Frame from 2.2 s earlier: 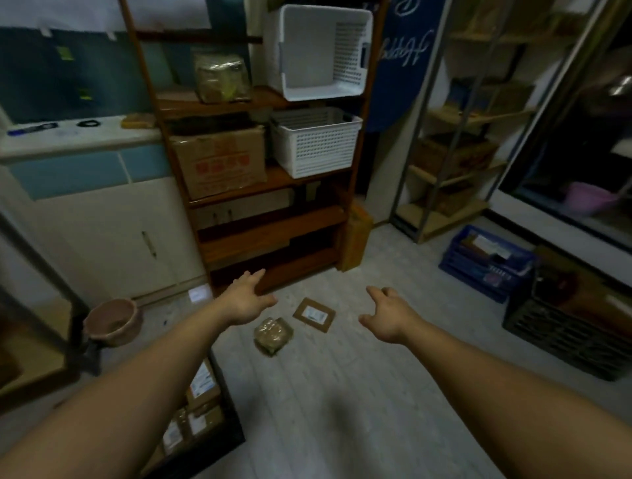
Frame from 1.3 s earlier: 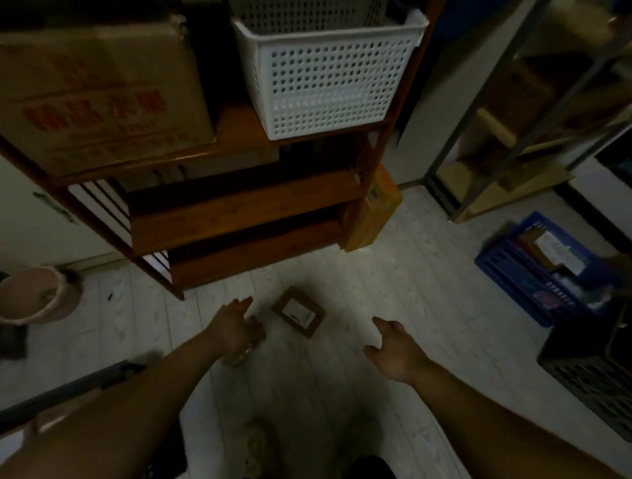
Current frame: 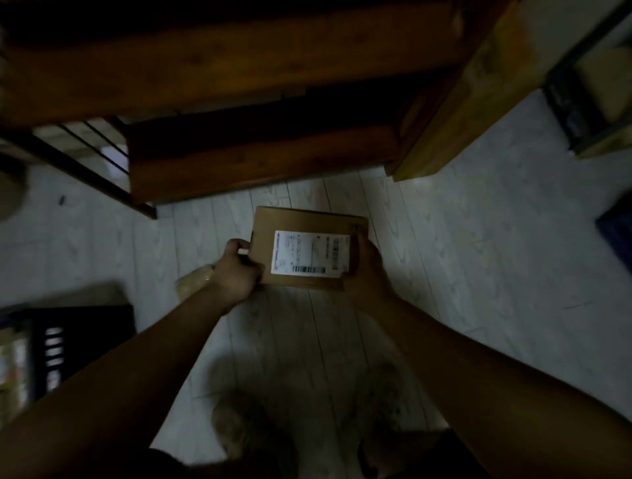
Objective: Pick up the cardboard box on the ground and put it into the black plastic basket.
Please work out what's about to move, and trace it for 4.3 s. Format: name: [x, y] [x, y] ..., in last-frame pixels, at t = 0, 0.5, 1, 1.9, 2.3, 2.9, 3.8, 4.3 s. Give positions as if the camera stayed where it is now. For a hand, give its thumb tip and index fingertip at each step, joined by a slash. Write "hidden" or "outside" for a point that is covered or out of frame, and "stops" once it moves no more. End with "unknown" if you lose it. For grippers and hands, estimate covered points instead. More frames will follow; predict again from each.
flat cardboard box with white label: [309, 250] [51, 171] hidden hidden hidden outside outside outside

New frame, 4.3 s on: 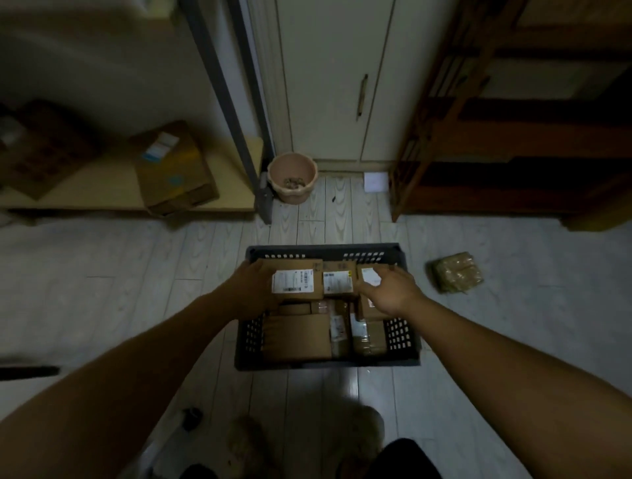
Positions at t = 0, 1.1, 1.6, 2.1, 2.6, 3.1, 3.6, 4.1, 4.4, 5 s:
small parcel wrapped in shiny tape: [458, 272] [458, 272] [458, 272] [458, 272] [458, 272] [459, 271] [544, 236] outside outside outside

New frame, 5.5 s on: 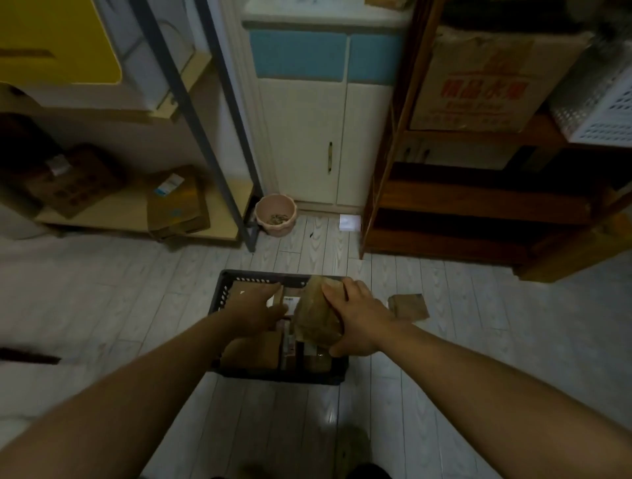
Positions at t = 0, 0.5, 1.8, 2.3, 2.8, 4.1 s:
small parcel wrapped in shiny tape: [316, 312] [304, 335] [311, 359] stops
left hand: [289, 307]/[286, 288] [275, 335]/[278, 312] [288, 343]/[285, 313] [331, 328]/[333, 303] [372, 332]/[378, 306] [404, 303]/[398, 293]
right hand: [328, 350]/[321, 279] [308, 361]/[310, 313] [317, 366]/[310, 349] [348, 342]/[357, 324] [381, 344]/[395, 331] [414, 304]/[420, 302]

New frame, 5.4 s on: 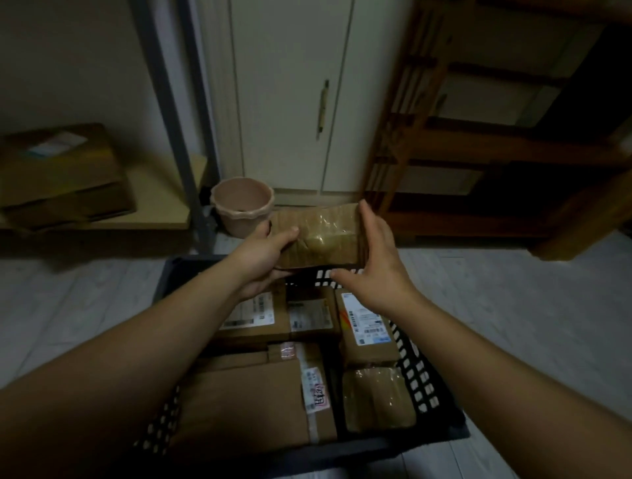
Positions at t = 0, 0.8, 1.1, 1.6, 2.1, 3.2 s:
small taped brown cardboard box: [317, 236] [324, 296] [324, 294] [313, 295] [315, 298] [315, 302]
left hand: [298, 228]/[295, 216] [287, 295]/[283, 266] [255, 344]/[258, 293] [250, 345]/[256, 294] [314, 305]/[305, 274] [224, 353]/[205, 297]
right hand: [329, 267]/[365, 197] [323, 315]/[346, 274] [301, 327]/[333, 284] [291, 331]/[320, 284] [336, 362]/[358, 317] [365, 355]/[371, 303]

